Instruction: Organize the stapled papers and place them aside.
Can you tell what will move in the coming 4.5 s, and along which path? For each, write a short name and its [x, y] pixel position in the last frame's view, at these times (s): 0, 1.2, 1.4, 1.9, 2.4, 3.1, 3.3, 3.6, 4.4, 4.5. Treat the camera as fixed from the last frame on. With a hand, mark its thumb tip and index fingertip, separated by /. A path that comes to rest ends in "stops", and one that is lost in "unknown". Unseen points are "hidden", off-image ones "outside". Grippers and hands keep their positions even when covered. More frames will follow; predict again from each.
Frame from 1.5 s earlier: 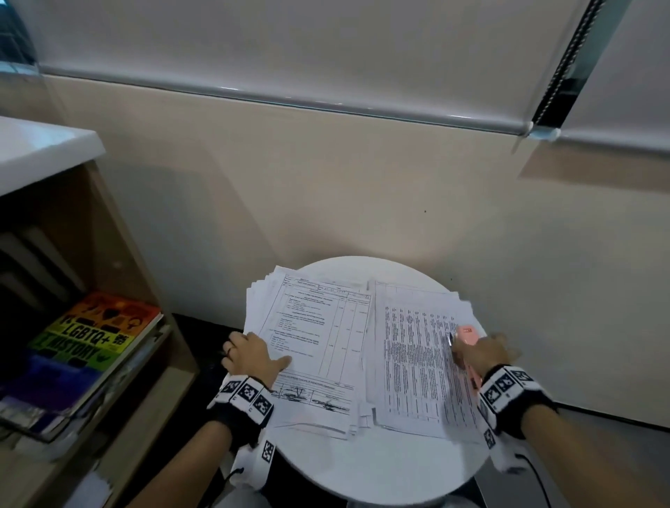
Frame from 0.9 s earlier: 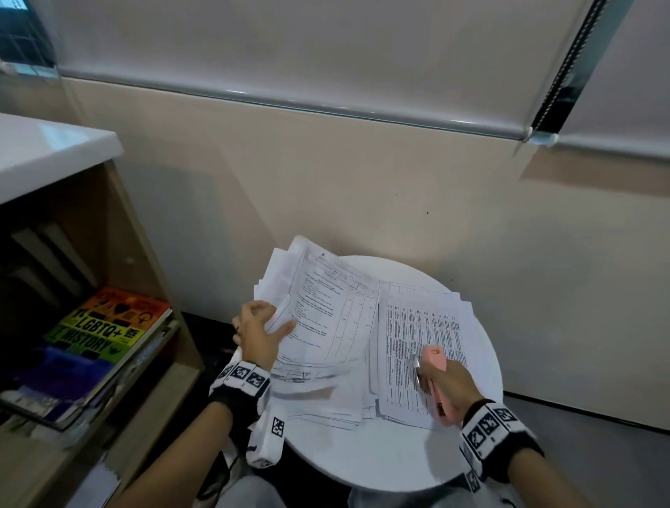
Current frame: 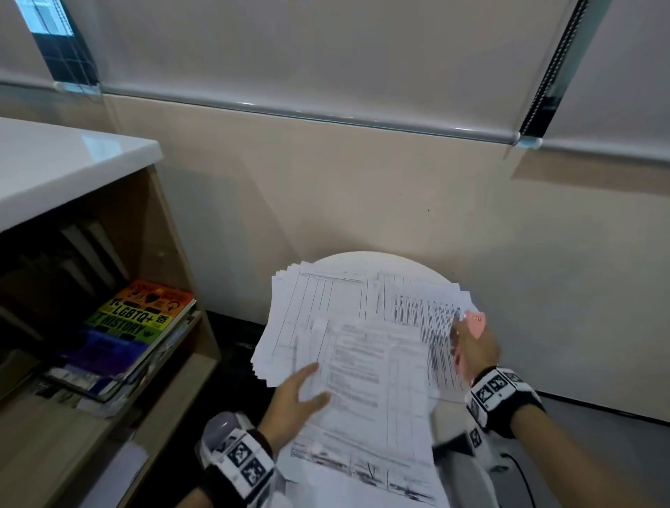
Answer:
pink stapler: [472, 333] [350, 344] [348, 342] [337, 331] [409, 357] [413, 363] [408, 361] [404, 353] [393, 344] [394, 344]
paper set with signed form on top: [366, 403] [371, 426] [370, 426] [367, 427] [372, 426] [365, 428] [366, 427] [366, 427] [370, 426] [373, 427]
left hand: [332, 394]/[320, 361] [333, 380]/[331, 340] [333, 383]/[332, 342] [334, 384]/[332, 342] [372, 375]/[362, 341] [385, 388]/[388, 348] [384, 387]/[386, 346] stops
right hand: [454, 315]/[455, 329] [345, 349]/[357, 336] [346, 354]/[356, 333] [341, 344]/[341, 317] [395, 359]/[408, 348] [406, 368]/[417, 356] [404, 368]/[413, 353] [399, 359]/[410, 347] [395, 356]/[400, 331] [392, 352]/[402, 332]

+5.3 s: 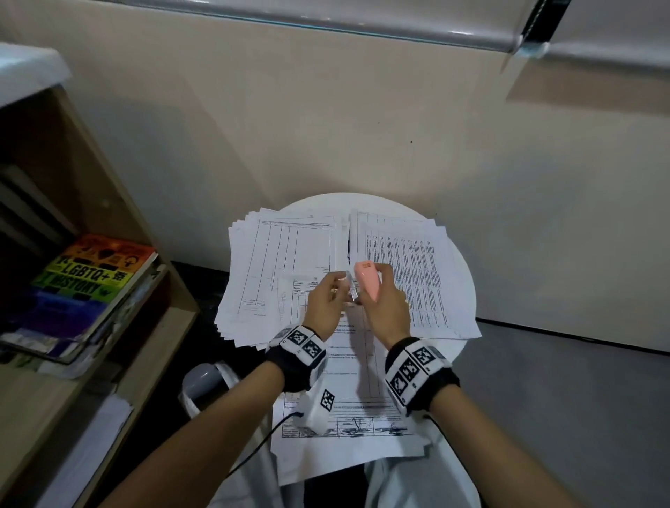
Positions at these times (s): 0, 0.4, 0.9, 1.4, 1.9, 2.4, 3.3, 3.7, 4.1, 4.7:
pink stapler: [367, 283] [334, 298] [356, 325] [356, 324] [354, 326] [404, 335] [404, 342] [398, 346] [410, 325] [411, 290]
paper set with signed form on top: [351, 369] [334, 373] [337, 363] [340, 359] [338, 361] [343, 367] [358, 373] [352, 370] [349, 352] [342, 295]
left hand: [347, 280]/[348, 277] [309, 284]/[307, 280] [186, 380]/[196, 379] [197, 379]/[196, 385] [179, 356]/[188, 363] [279, 344]/[264, 356] [271, 317]/[269, 332] [317, 316]/[314, 317] [316, 325]/[315, 299] [307, 258]/[259, 211]
right hand: [360, 289]/[371, 268] [329, 308]/[338, 278] [346, 323]/[354, 305] [347, 321]/[355, 301] [346, 321]/[354, 303] [390, 346]/[398, 351] [394, 350]/[406, 348] [388, 351]/[395, 347] [387, 328]/[386, 316] [379, 303]/[401, 259]

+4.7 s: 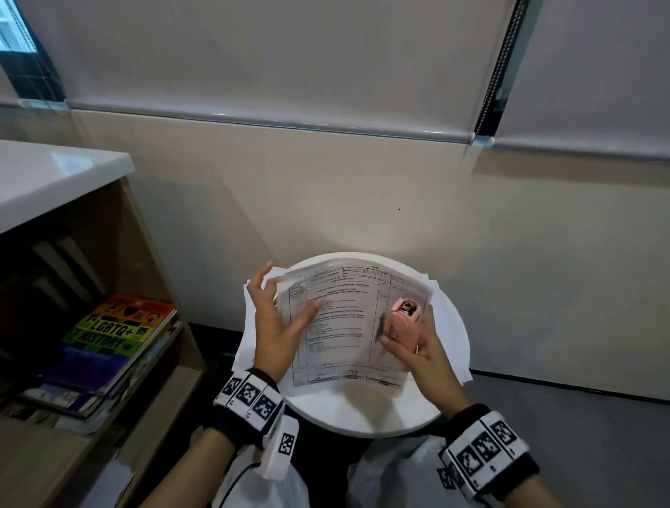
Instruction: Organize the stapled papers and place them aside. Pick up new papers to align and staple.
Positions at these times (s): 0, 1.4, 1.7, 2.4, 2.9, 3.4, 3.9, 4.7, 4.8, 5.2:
pink stapler: [403, 325] [427, 325] [425, 311] [341, 214] [366, 210] [433, 356] [439, 318] [411, 355] stops
paper set with signed form on top: [348, 327] [366, 320] [370, 310] [376, 354] [367, 360] [381, 355] [406, 324] stops
paper set with column table on top: [287, 313] [287, 313] [287, 313] [287, 313] [287, 313] [287, 313] [287, 313] [287, 313] [287, 313] [306, 305]
left hand: [319, 301]/[282, 264] [327, 288]/[307, 259] [321, 281]/[323, 275] [315, 286]/[324, 273] [312, 286]/[321, 280] [323, 293]/[322, 288] [288, 335]/[257, 330] [289, 342]/[252, 319] [288, 341]/[254, 317] [279, 302]/[272, 303]
right hand: [378, 337]/[393, 300] [405, 337]/[412, 312] [402, 317]/[413, 288] [327, 200]/[322, 220] [345, 193]/[354, 195] [419, 345]/[417, 355] [425, 306]/[428, 317] [397, 348]/[410, 351] [396, 350]/[410, 351] [393, 344]/[409, 351]

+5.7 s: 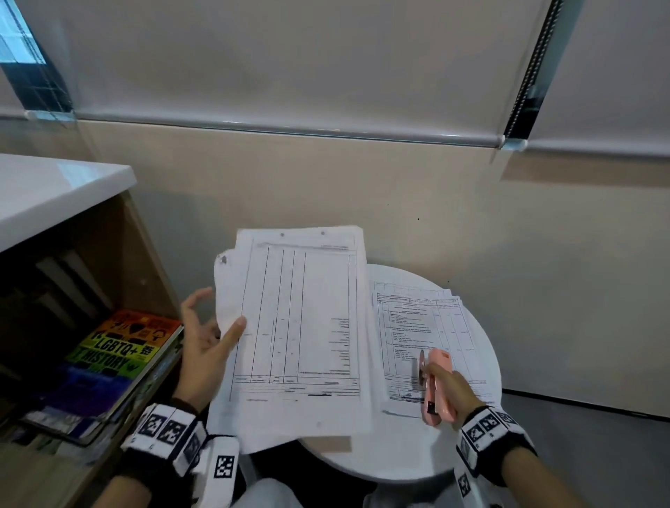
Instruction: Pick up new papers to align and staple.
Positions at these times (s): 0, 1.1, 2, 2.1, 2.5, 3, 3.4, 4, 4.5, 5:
pink stapler: [437, 384] [352, 376] [342, 364] [338, 359] [359, 354] [398, 383] [397, 373] [388, 362] [385, 354] [391, 344]
paper set with column table on top: [298, 330] [362, 457] [361, 452] [362, 452] [367, 453] stops
left hand: [245, 320]/[222, 293] [335, 398]/[324, 360] [334, 404]/[328, 373] [334, 405]/[328, 375] [334, 404]/[325, 369] [368, 402]/[364, 365] [366, 407]/[369, 364] [366, 408]/[374, 370] [366, 409]/[375, 370] [374, 360]/[379, 362]
right hand: [422, 371]/[426, 382] [342, 384]/[347, 368] [343, 373]/[353, 361] [339, 371]/[346, 354] [351, 355]/[365, 351] [396, 392]/[404, 381] [393, 382]/[404, 371] [386, 373]/[397, 357] [380, 357]/[394, 349] [384, 352]/[395, 336]

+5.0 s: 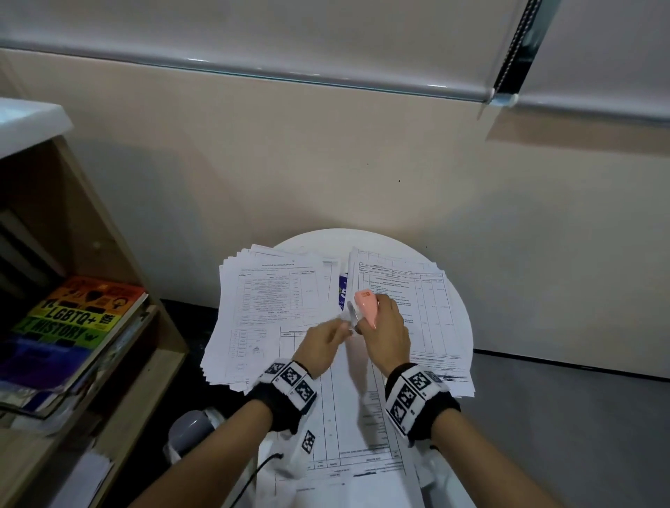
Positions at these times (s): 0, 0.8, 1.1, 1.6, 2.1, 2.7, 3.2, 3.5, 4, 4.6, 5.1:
pink stapler: [366, 309] [339, 357] [345, 363] [346, 363] [388, 361] [402, 372] [416, 382] [402, 387] [406, 344] [429, 301] [412, 297]
paper set with column table on top: [340, 414] [324, 411] [331, 406] [333, 411] [328, 419] [337, 403] [337, 397] [335, 406] [339, 346] [349, 307] [357, 302]
left hand: [349, 326]/[354, 327] [164, 408]/[164, 410] [179, 428]/[180, 440] [180, 421]/[187, 428] [276, 404]/[268, 384] [288, 392]/[272, 383] [275, 380]/[269, 387] [281, 384]/[263, 367] [280, 332]/[281, 310] [293, 287]/[285, 257] [303, 267]/[304, 261]
right hand: [360, 317]/[371, 301] [326, 351]/[334, 339] [333, 357]/[340, 345] [334, 359]/[341, 347] [359, 389]/[381, 382] [380, 394]/[390, 385] [391, 398]/[402, 388] [383, 405]/[391, 394] [380, 366]/[389, 345] [395, 322]/[424, 267] [386, 319]/[401, 286]

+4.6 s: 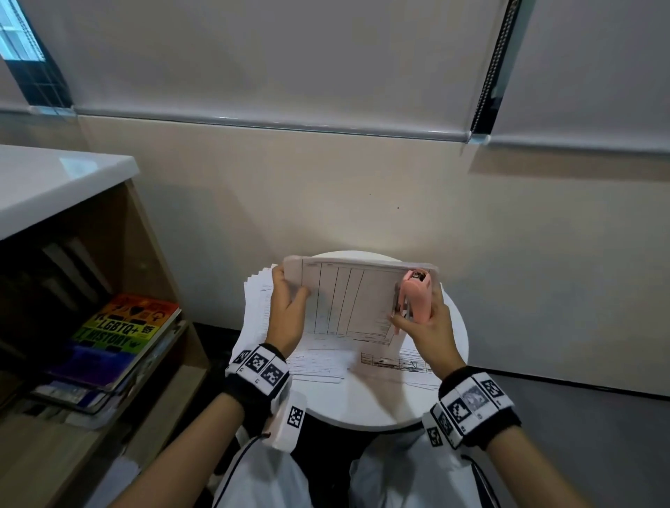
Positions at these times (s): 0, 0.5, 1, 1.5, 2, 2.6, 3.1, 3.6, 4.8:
pink stapler: [416, 296] [404, 296] [402, 203] [333, 212] [425, 282] [452, 318] [422, 311] [403, 347] [432, 331]
paper set with column table on top: [353, 304] [360, 300] [354, 334] [347, 353] [333, 333] [400, 312] [393, 311] [390, 306] [390, 306]
paper set with printed list on top: [267, 319] [267, 319] [267, 319] [267, 319] [267, 319] [267, 319] [267, 319] [267, 319] [352, 401]
left hand: [308, 288]/[302, 264] [316, 272]/[317, 269] [311, 282]/[312, 271] [313, 286]/[318, 285] [307, 278]/[313, 265] [285, 322]/[262, 320] [290, 334]/[247, 325] [281, 331]/[245, 320] [315, 394]/[310, 367]
right hand: [390, 315]/[410, 269] [383, 315]/[395, 288] [380, 190]/[388, 188] [312, 200]/[311, 219] [421, 249]/[399, 261] [439, 305]/[439, 313] [411, 316]/[426, 324] [387, 342]/[393, 352] [416, 321]/[435, 321]

